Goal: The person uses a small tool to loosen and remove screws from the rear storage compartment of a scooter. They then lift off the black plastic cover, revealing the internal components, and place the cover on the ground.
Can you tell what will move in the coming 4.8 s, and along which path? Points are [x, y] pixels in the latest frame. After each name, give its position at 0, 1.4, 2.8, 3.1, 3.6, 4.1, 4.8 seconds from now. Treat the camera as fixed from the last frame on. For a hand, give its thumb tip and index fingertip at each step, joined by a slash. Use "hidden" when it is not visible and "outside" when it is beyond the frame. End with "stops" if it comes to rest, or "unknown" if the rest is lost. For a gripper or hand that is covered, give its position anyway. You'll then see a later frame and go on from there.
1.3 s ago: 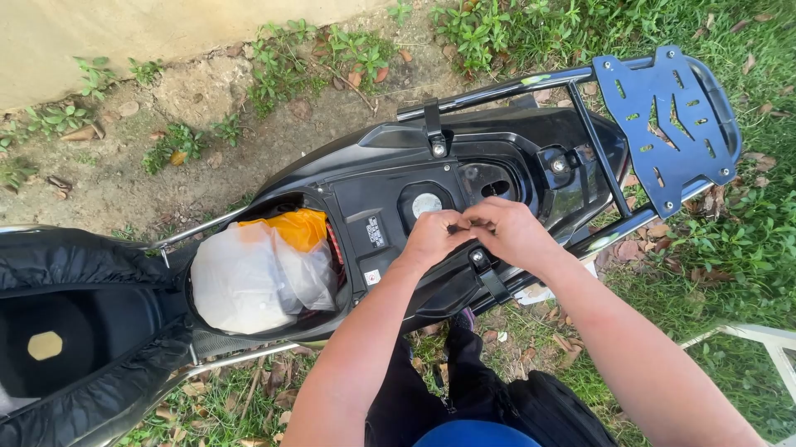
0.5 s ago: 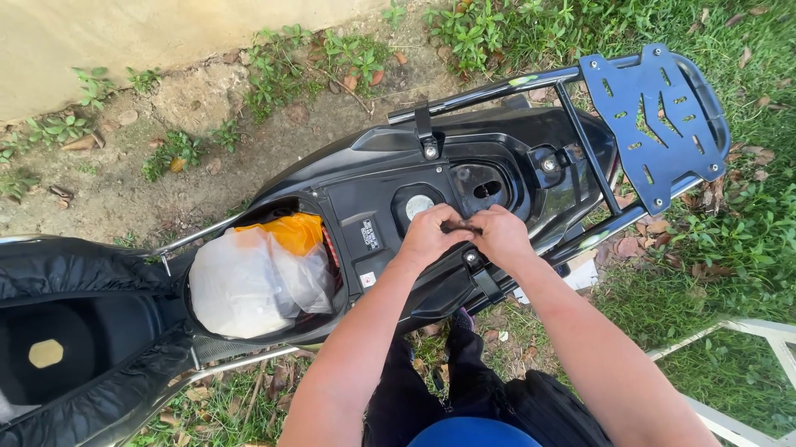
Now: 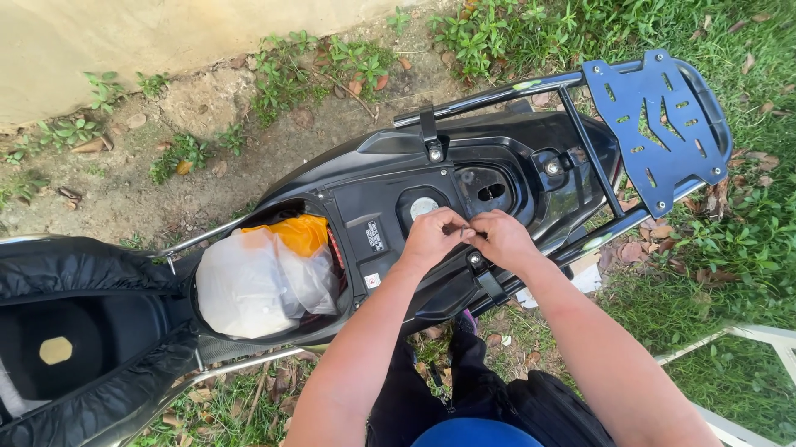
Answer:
small metal hex key: [470, 231] [466, 227] [456, 159] [457, 160] [449, 162] stops
left hand: [469, 232]/[469, 227] [476, 232]/[468, 224] [416, 195]/[415, 188] [417, 161]/[421, 154] [444, 155]/[444, 156] [441, 159]/[450, 159] [430, 180]/[428, 164]
right hand: [465, 237]/[467, 235] [466, 230]/[465, 232] [448, 169]/[445, 164] [450, 169]/[446, 165] [443, 171]/[446, 167] [450, 167]/[444, 167] [444, 167]/[438, 166]

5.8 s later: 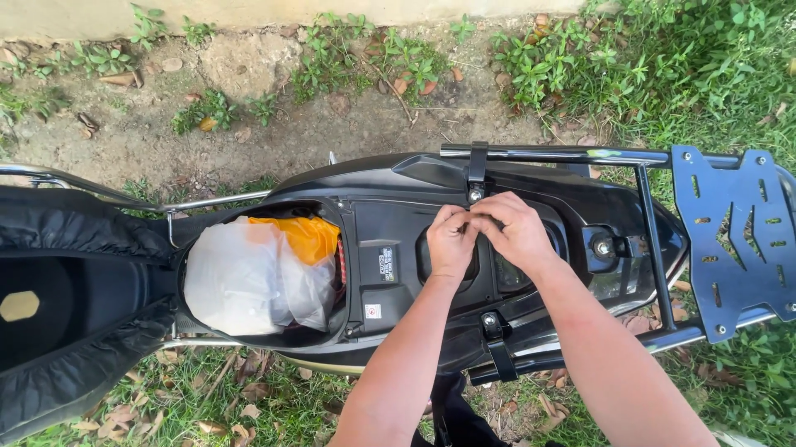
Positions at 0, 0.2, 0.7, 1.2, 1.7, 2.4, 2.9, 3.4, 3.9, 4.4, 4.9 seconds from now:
right hand: [476, 218]/[472, 213] [472, 220]/[477, 218] [479, 217]/[476, 214] [483, 210]/[483, 203] [480, 210]/[479, 207] [480, 209]/[480, 207] [481, 209]/[480, 206] [483, 206]/[476, 203] [479, 210]/[484, 205] [485, 203]/[480, 197] [476, 213]/[477, 206]

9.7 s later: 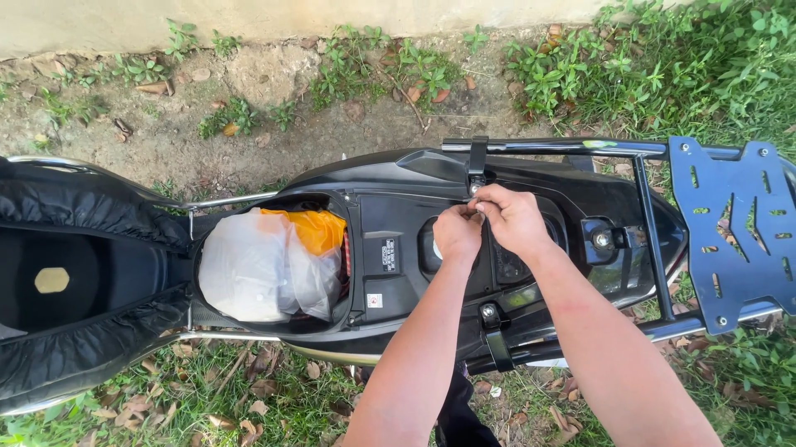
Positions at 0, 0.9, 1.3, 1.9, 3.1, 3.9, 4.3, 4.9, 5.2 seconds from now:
small metal hex key: [476, 209] [518, 192] [516, 202] [348, 234] [358, 215] [358, 211] [353, 197] [347, 190] [347, 191]
left hand: [482, 218]/[476, 214] [477, 212]/[476, 216] [408, 230]/[417, 236] [313, 235]/[325, 245] [343, 206]/[348, 218] [347, 204]/[352, 216] [348, 203]/[353, 214] [349, 207]/[344, 205] [345, 205]/[343, 204]
right hand: [479, 202]/[472, 200] [521, 185]/[517, 180] [515, 190]/[515, 180] [348, 240]/[346, 227] [367, 218]/[366, 217] [365, 210]/[366, 207] [358, 193]/[358, 189] [358, 187]/[357, 189] [357, 184]/[355, 189]

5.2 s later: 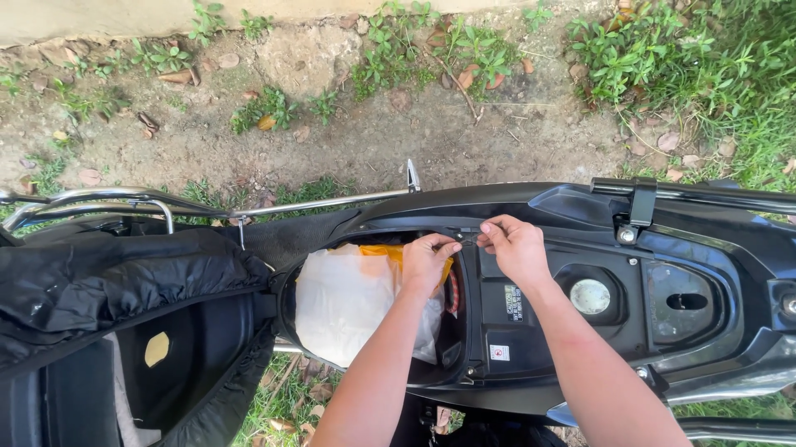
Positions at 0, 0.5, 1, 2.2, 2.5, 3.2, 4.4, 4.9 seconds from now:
small metal hex key: [471, 232] [435, 218] [457, 239] [448, 271] [449, 270] [449, 261] [452, 255] [449, 254]
left hand: [461, 243]/[457, 241] [446, 232]/[447, 240] [446, 235]/[453, 246] [460, 251]/[454, 265] [458, 250]/[458, 263] [459, 241]/[462, 253] [437, 232]/[435, 240] [441, 279]/[439, 269]
right hand: [486, 226]/[481, 229] [426, 212]/[431, 212] [470, 236]/[467, 236] [443, 286]/[441, 286] [443, 284]/[442, 282] [445, 268]/[442, 280] [432, 271]/[440, 271] [441, 267]/[439, 267]

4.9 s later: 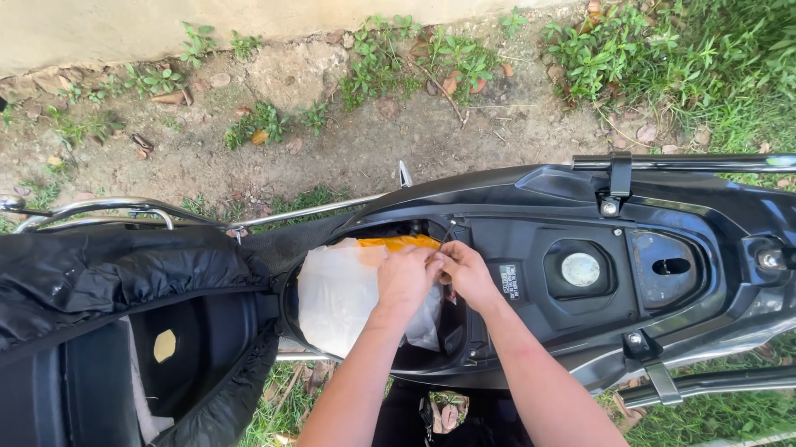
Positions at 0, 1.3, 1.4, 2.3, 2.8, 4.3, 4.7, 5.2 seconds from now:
left hand: [439, 263]/[435, 254] [439, 262]/[426, 258] [436, 258]/[425, 259] [442, 258]/[427, 250] [459, 267]/[443, 256] [445, 257]/[443, 252] [414, 242]/[412, 243] [443, 229]/[448, 226]
right hand: [438, 253]/[435, 254] [443, 235]/[439, 236] [441, 235]/[438, 237] [447, 236]/[443, 233] [443, 236]/[441, 235] [444, 230]/[438, 233] [443, 228]/[443, 241] [444, 238]/[446, 240]

